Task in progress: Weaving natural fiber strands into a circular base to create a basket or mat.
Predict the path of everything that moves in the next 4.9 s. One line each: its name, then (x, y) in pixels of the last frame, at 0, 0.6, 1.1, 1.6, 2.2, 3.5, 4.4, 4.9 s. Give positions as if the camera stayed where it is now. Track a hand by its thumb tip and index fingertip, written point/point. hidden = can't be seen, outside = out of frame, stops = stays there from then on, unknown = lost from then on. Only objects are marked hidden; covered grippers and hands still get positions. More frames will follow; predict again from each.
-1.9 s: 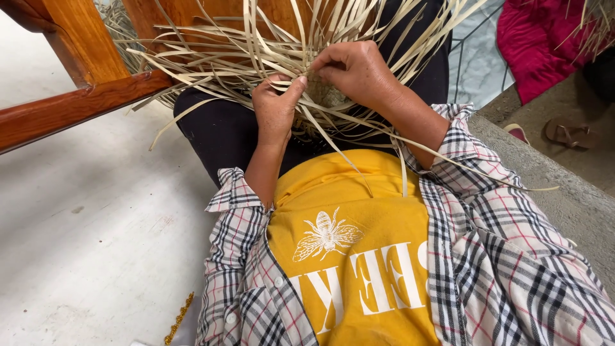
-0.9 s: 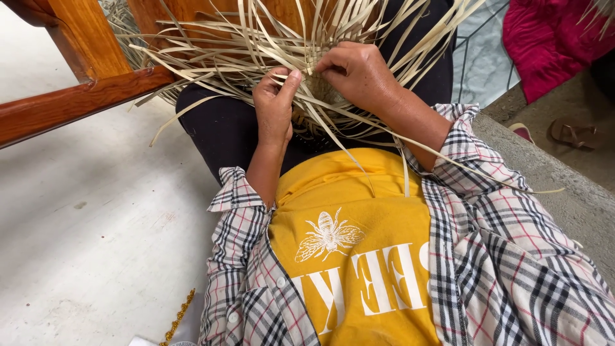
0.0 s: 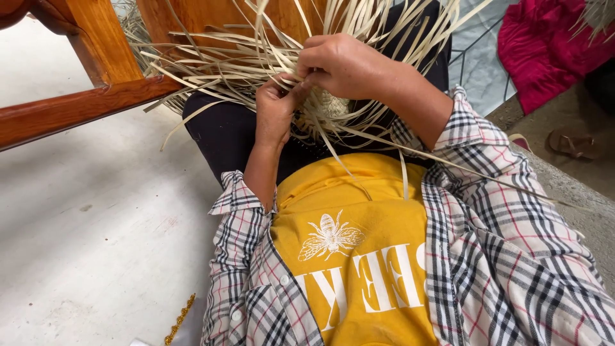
left hand: (308, 84)/(305, 81) (306, 91)/(301, 78) (309, 93)/(304, 84) (314, 87)/(298, 68) (316, 89)/(304, 65) (306, 84)/(307, 81) (305, 87)/(289, 69) (304, 84)/(301, 79)
right hand: (310, 79)/(308, 77) (265, 89)/(244, 89) (304, 59)/(290, 43) (314, 73)/(322, 75) (326, 75)/(319, 77) (324, 84)/(319, 78) (322, 81)/(322, 78) (331, 87)/(323, 82)

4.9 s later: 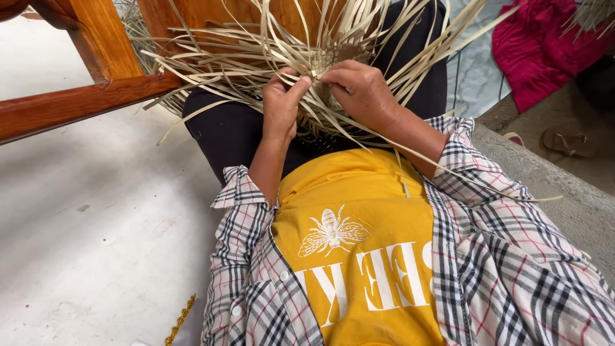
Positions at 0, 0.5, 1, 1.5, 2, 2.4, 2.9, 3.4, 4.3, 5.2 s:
partly woven straw basket: (329, 85) (331, 88) (338, 92) (343, 96) (340, 96) (342, 89) (341, 91) stops
left hand: (306, 81)/(304, 76) (306, 76)/(303, 69) (307, 80)/(307, 72) (312, 86)/(311, 78) (310, 82)/(307, 76) (325, 82)/(314, 80) (317, 87)/(309, 81) (312, 84)/(308, 78) (313, 84)/(308, 78) (314, 85)/(313, 85)
right hand: (333, 84)/(326, 79) (335, 74)/(325, 68) (308, 70)/(312, 71) (314, 79)/(318, 75) (341, 95)/(341, 81) (352, 119)/(336, 118) (344, 84)/(328, 80) (351, 89)/(334, 83) (333, 83)/(334, 76) (330, 83)/(332, 78)

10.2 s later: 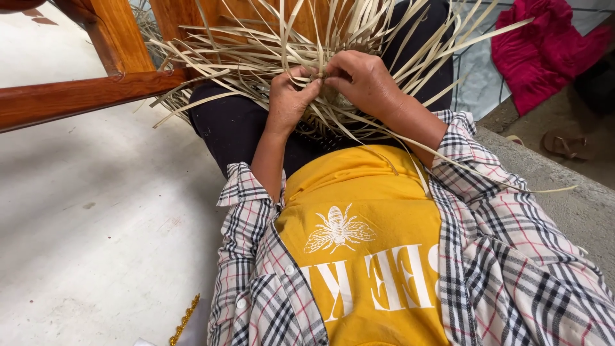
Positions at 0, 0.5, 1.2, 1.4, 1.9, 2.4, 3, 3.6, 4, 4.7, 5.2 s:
left hand: (320, 85)/(319, 77) (320, 86)/(319, 77) (314, 87)/(309, 69) (316, 87)/(310, 72) (316, 82)/(313, 73) (312, 81)/(308, 71) (313, 85)/(311, 68) (315, 86)/(312, 70) (315, 87)/(315, 78) (312, 84)/(311, 79) (312, 77)/(316, 75)
right hand: (329, 81)/(331, 73) (329, 76)/(328, 73) (328, 75)/(330, 71) (327, 76)/(328, 71) (328, 74)/(326, 68) (319, 68)/(314, 67) (329, 45)/(322, 54) (319, 44)/(327, 45) (306, 43)/(304, 44) (322, 45)/(323, 49) (315, 51)/(314, 56)

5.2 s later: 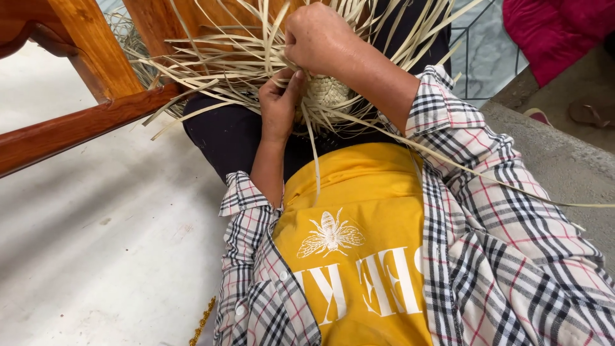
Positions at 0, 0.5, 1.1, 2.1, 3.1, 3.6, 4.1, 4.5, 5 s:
left hand: (299, 75)/(305, 73) (303, 76)/(306, 73) (303, 78)/(306, 78) (304, 78)/(304, 74) (307, 81)/(304, 78) (299, 80)/(301, 81) (298, 81)/(299, 71) (302, 77)/(302, 70) (303, 81)/(292, 70)
right hand: (301, 48)/(300, 53) (285, 40)/(284, 41) (323, 74)/(319, 72) (315, 76)/(322, 81) (323, 64)/(321, 64) (313, 69)/(317, 67) (309, 65)/(310, 66) (315, 91)/(313, 90) (330, 76)/(316, 81)

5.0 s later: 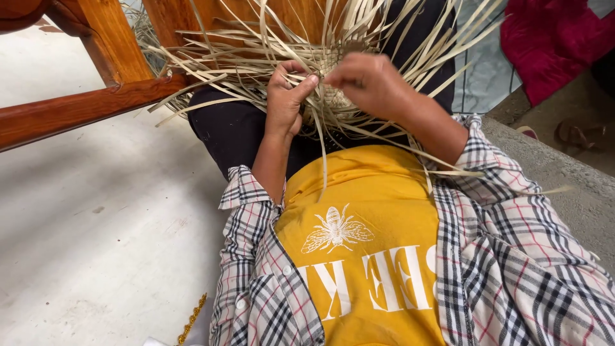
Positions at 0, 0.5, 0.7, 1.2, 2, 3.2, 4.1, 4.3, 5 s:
partly woven straw basket: (333, 86) (334, 89) (334, 88) (347, 82) (343, 86) (331, 90) stops
left hand: (313, 80)/(302, 69) (317, 84)/(302, 65) (317, 86)/(308, 71) (317, 85)/(317, 83) (320, 84)/(311, 94) (276, 113)/(254, 92) (294, 92)/(289, 88) (290, 95)/(293, 86) (294, 90)/(277, 80)
right hand: (340, 77)/(327, 80) (311, 66)/(312, 66) (308, 70)/(315, 66) (249, 93)/(249, 96) (246, 177)/(237, 195) (311, 81)/(308, 79) (311, 63)/(300, 61) (299, 79)/(286, 54) (322, 70)/(320, 68)

